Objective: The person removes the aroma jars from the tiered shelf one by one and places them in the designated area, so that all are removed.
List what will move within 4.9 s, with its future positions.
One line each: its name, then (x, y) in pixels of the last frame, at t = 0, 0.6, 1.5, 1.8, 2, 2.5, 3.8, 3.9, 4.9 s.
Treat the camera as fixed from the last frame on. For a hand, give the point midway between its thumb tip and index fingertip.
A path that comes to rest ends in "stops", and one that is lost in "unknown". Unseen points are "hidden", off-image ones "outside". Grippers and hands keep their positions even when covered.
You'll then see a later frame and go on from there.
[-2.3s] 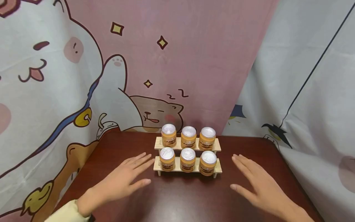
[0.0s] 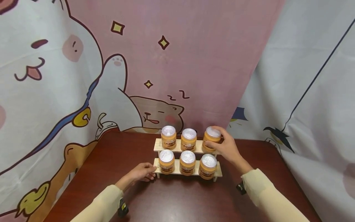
orange aroma jar with silver lid: (211, 139) (225, 135) (242, 139) (243, 141) (242, 143) (236, 150) (230, 159) stops
right hand: (213, 135) (227, 132) (244, 135) (246, 138) (245, 140) (239, 146) (231, 156) stops

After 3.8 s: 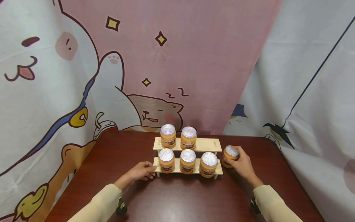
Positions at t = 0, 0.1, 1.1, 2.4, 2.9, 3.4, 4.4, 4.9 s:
right hand: (232, 154) (232, 154) (232, 155) (235, 140) (202, 130) (190, 138) stops

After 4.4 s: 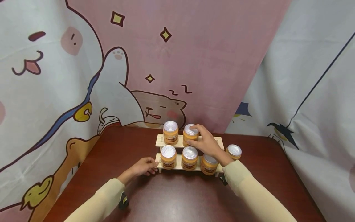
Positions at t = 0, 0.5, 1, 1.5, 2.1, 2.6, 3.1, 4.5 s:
orange aroma jar with silver lid: (190, 135) (193, 134) (199, 132) (211, 130) (221, 128) (232, 128) (242, 130) (260, 146)
right hand: (192, 136) (194, 134) (201, 131) (214, 128) (225, 125) (236, 125) (246, 128) (264, 143)

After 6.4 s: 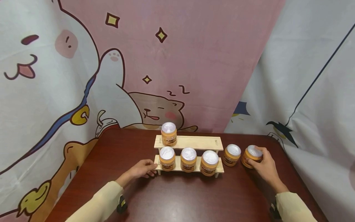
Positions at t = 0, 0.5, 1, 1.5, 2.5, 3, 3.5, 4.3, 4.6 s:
right hand: (257, 154) (257, 154) (257, 155) (257, 155) (212, 117) (179, 126) (170, 131) stops

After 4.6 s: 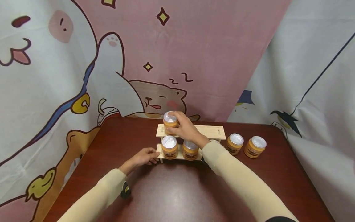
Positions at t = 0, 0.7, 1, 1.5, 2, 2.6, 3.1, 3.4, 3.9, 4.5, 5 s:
orange aroma jar with silver lid: (171, 123) (176, 119) (179, 118) (184, 118) (191, 118) (201, 119) (207, 120) (211, 119) (216, 120) (225, 122) (231, 124)
right hand: (172, 121) (176, 117) (179, 115) (185, 116) (192, 115) (202, 116) (209, 117) (213, 116) (218, 117) (228, 118) (234, 120)

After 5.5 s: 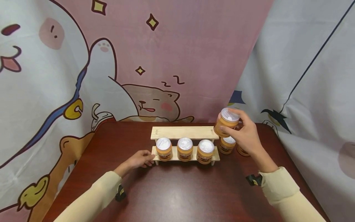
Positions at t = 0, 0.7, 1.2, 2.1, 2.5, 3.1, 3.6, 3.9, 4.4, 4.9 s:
orange aroma jar with silver lid: (226, 123) (231, 122) (233, 123) (237, 129) (238, 134) (237, 140) (236, 148) (236, 152) (236, 155) (234, 156)
right hand: (229, 119) (233, 118) (236, 119) (240, 126) (240, 129) (240, 136) (239, 144) (239, 149) (240, 152) (237, 155)

